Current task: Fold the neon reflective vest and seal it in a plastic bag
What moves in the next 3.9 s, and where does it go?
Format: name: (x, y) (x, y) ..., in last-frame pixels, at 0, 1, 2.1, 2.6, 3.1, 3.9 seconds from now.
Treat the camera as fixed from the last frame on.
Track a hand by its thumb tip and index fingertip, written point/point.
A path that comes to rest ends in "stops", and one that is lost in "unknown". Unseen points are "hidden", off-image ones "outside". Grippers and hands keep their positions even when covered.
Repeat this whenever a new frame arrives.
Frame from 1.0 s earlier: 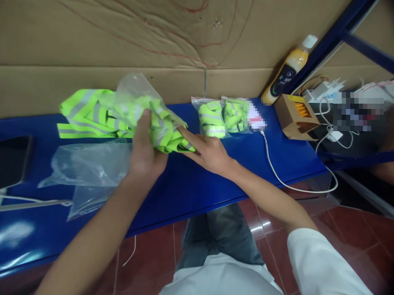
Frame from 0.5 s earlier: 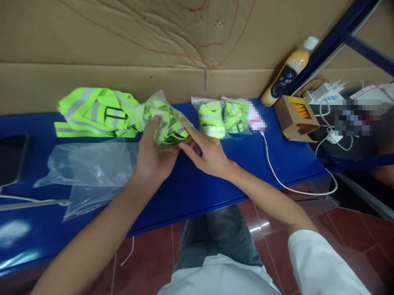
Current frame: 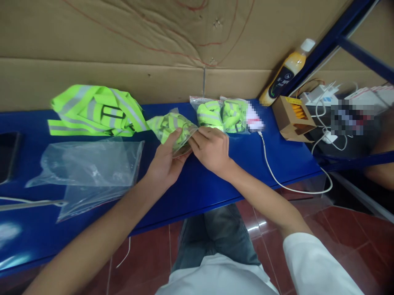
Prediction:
folded neon reflective vest: (172, 129) (188, 125) (182, 147) (183, 151) (182, 155) (179, 152)
clear plastic zip bag: (174, 130) (190, 127) (180, 143) (181, 146) (180, 150) (178, 148)
left hand: (184, 128)/(183, 131) (163, 111)/(184, 136) (171, 118)/(177, 124) (174, 120)/(180, 121) (170, 121)/(173, 135) (167, 118)/(166, 125)
right hand: (189, 133)/(194, 142) (202, 124)/(215, 132) (191, 119)/(190, 109) (182, 133)/(182, 126) (177, 135)/(180, 129) (190, 120)/(195, 125)

